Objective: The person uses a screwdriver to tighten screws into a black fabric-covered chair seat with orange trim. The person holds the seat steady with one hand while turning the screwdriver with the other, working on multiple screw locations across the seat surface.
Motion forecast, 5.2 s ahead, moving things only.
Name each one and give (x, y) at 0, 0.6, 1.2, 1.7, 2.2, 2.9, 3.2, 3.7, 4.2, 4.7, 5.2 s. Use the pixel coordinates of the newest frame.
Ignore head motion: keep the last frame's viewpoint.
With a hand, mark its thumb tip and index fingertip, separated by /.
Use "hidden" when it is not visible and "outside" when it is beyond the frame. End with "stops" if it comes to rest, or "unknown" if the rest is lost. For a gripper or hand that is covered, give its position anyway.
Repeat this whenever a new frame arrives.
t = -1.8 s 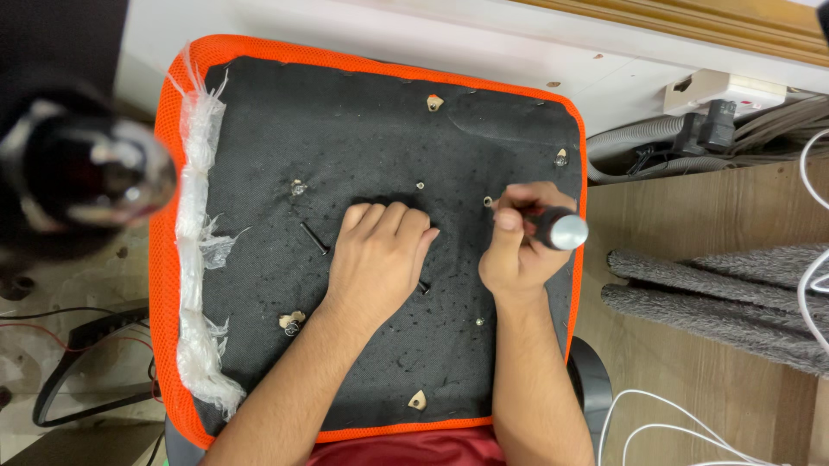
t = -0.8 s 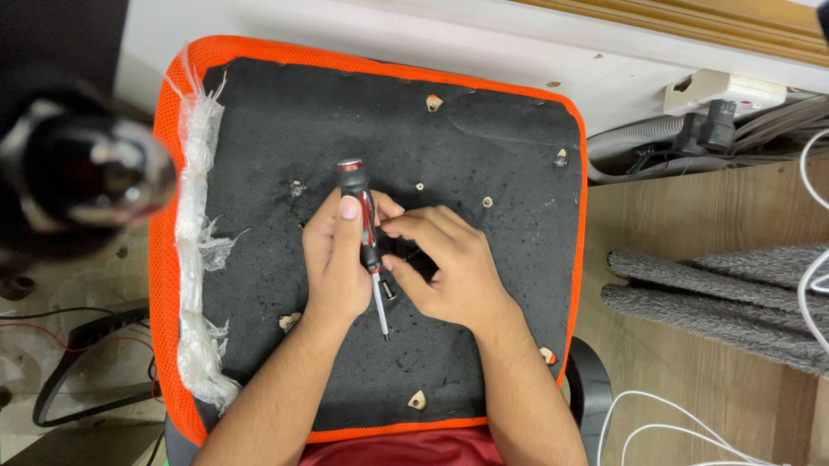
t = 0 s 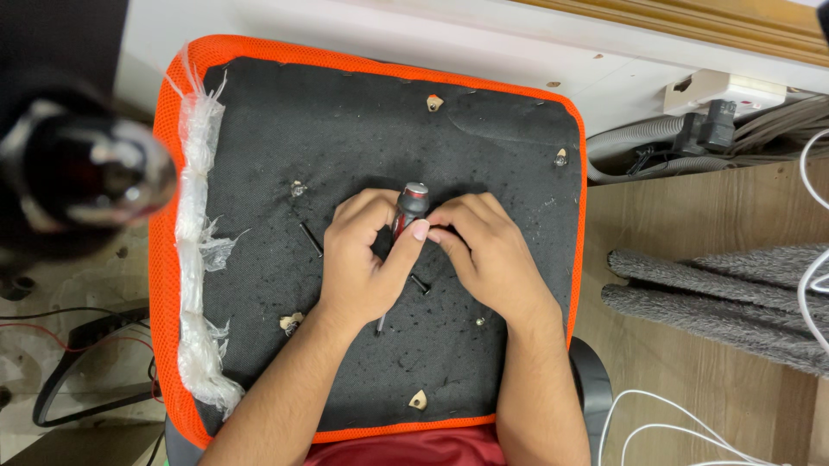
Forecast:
red and black screwdriver: (400, 243) (416, 253) (416, 254) (416, 253) (417, 253) (415, 253) (414, 252) (414, 252) (414, 253) (410, 250) (408, 249)
left hand: (423, 222)/(403, 233) (441, 239)/(411, 243) (443, 240)/(411, 244) (442, 241)/(411, 245) (442, 241)/(410, 245) (440, 242)/(409, 244) (442, 241)/(410, 245) (441, 239)/(408, 243) (442, 240)/(409, 245) (436, 238)/(402, 245) (433, 239)/(399, 248)
right hand: (431, 236)/(434, 222) (491, 189)/(481, 174) (504, 179)/(497, 167) (475, 194)/(467, 181) (508, 186)/(500, 175) (505, 197)/(502, 184) (499, 199)/(496, 187) (479, 196)/(496, 197) (484, 185)/(500, 191) (482, 190)/(490, 181) (485, 196)/(485, 183)

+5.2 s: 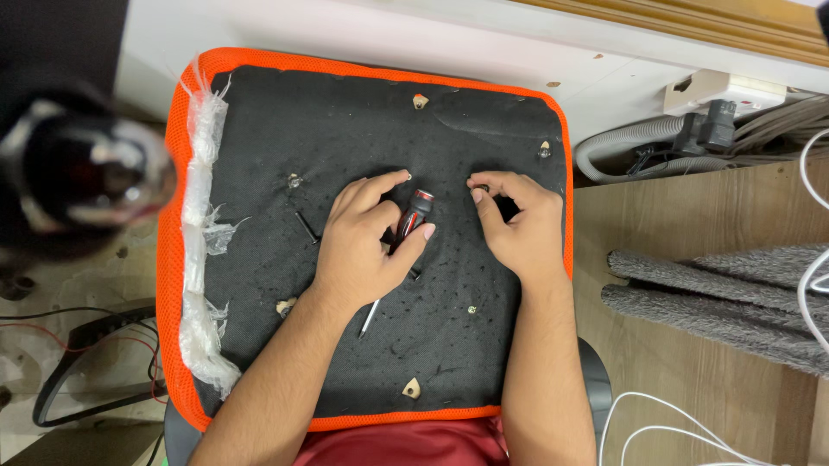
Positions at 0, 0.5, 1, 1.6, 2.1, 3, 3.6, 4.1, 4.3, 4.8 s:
right hand: (477, 192)/(477, 179) (470, 192)/(477, 180) (471, 195)/(480, 180) (470, 197)/(484, 171) (467, 190)/(486, 184) (470, 192)/(478, 183) (476, 199)/(483, 168) (477, 197)/(488, 162) stops

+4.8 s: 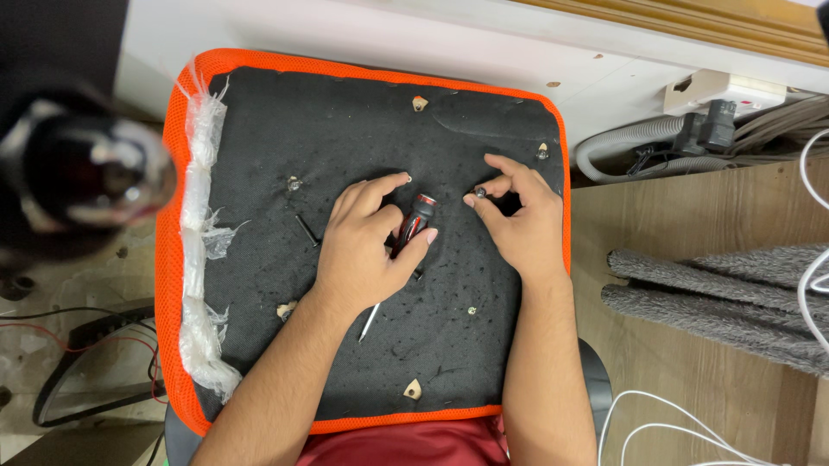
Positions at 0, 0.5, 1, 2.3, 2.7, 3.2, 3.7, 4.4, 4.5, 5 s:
red and black screwdriver: (403, 247) (402, 247) (403, 247) (403, 248) (397, 242) (375, 213) (581, 171) (562, 183) (562, 179) (556, 185)
left hand: (429, 235)/(394, 244) (428, 236)/(394, 245) (428, 236)/(394, 245) (429, 236)/(394, 247) (417, 221)/(395, 231) (374, 205)/(383, 177) (428, 243)/(427, 202) (429, 242)/(424, 211) stops
right hand: (472, 198)/(486, 160) (473, 197)/(484, 162) (473, 198)/(483, 158) (471, 197)/(488, 164) (456, 207)/(463, 194) (392, 253)/(386, 250) (524, 182)/(526, 174) (505, 183)/(510, 182) (506, 183)/(510, 183) (493, 183)/(494, 167)

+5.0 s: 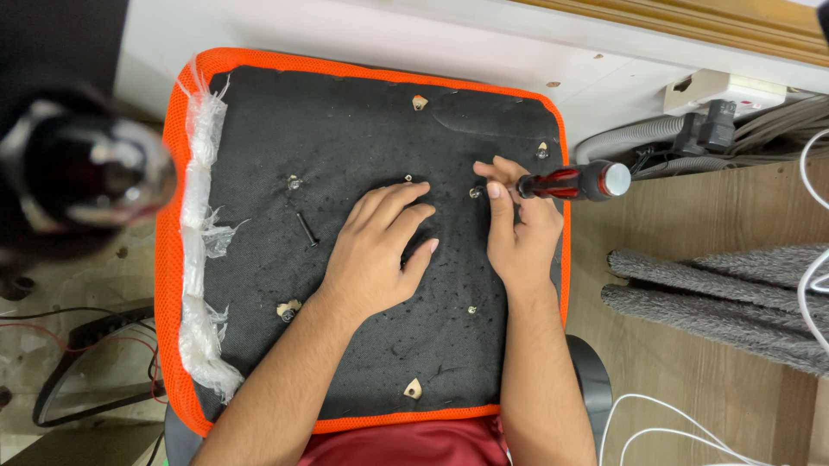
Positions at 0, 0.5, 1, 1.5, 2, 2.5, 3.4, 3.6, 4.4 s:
red and black screwdriver: (557, 184) (566, 152) (509, 204) (341, 207) (371, 221) (378, 222) stops
left hand: (432, 244)/(429, 210) (432, 243)/(428, 209) (445, 259)/(410, 180) (364, 187)/(349, 161) (400, 203)/(382, 176) (405, 206)/(385, 176) stops
right hand: (494, 182)/(495, 166) (489, 180)/(493, 186) (452, 212)/(459, 207) (442, 208)/(447, 190) (468, 198)/(480, 168) (471, 202)/(481, 168) (477, 194)/(486, 165) (476, 202)/(480, 172) (477, 196)/(488, 158)

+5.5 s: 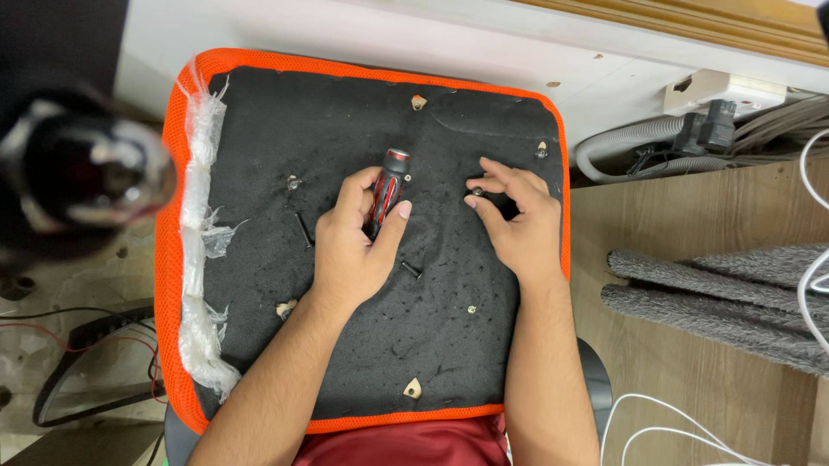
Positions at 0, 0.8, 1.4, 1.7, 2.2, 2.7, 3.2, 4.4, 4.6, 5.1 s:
right hand: (468, 197)/(482, 158) (469, 199)/(477, 165) (470, 198)/(477, 166) (466, 196)/(476, 166) (465, 193)/(484, 169) (467, 195)/(473, 174) (472, 194)/(478, 167) (463, 192)/(487, 160) (466, 191)/(484, 163) (462, 188)/(470, 160)

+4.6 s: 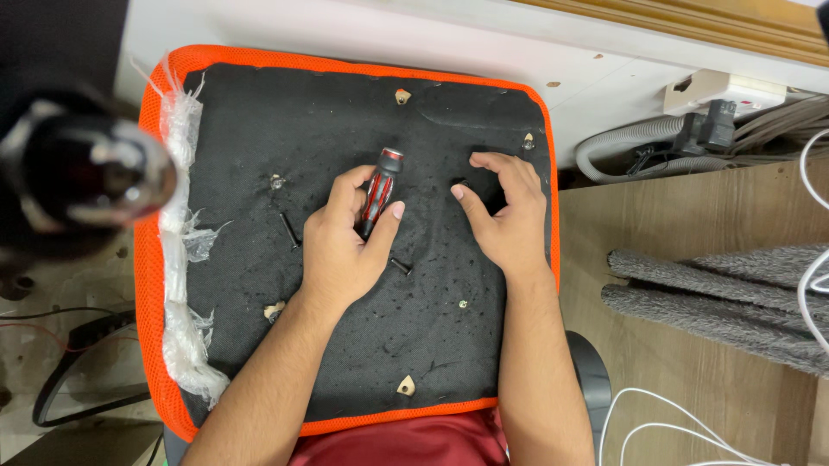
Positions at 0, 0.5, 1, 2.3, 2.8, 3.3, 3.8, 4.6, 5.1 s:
red and black screwdriver: (369, 220) (368, 222) (376, 228) (383, 230) (383, 230) (382, 232) (379, 234) (382, 238) (385, 242)
black screw: (460, 184) (460, 186) (468, 190) (470, 190) (470, 192) (470, 192) (471, 195) (481, 203) (482, 202)
left hand: (397, 204)/(377, 173) (395, 208)/(375, 175) (404, 213)/(382, 177) (409, 218)/(387, 181) (410, 219)/(388, 181) (408, 219)/(388, 181) (406, 221)/(385, 183) (407, 230)/(385, 190) (414, 232)/(393, 189)
right hand: (459, 190)/(476, 162) (454, 187)/(462, 159) (461, 198)/(475, 161) (462, 190)/(478, 171) (460, 198)/(473, 171) (457, 192)/(476, 172) (462, 202)/(474, 169) (474, 209)/(480, 175) (474, 203)/(488, 178)

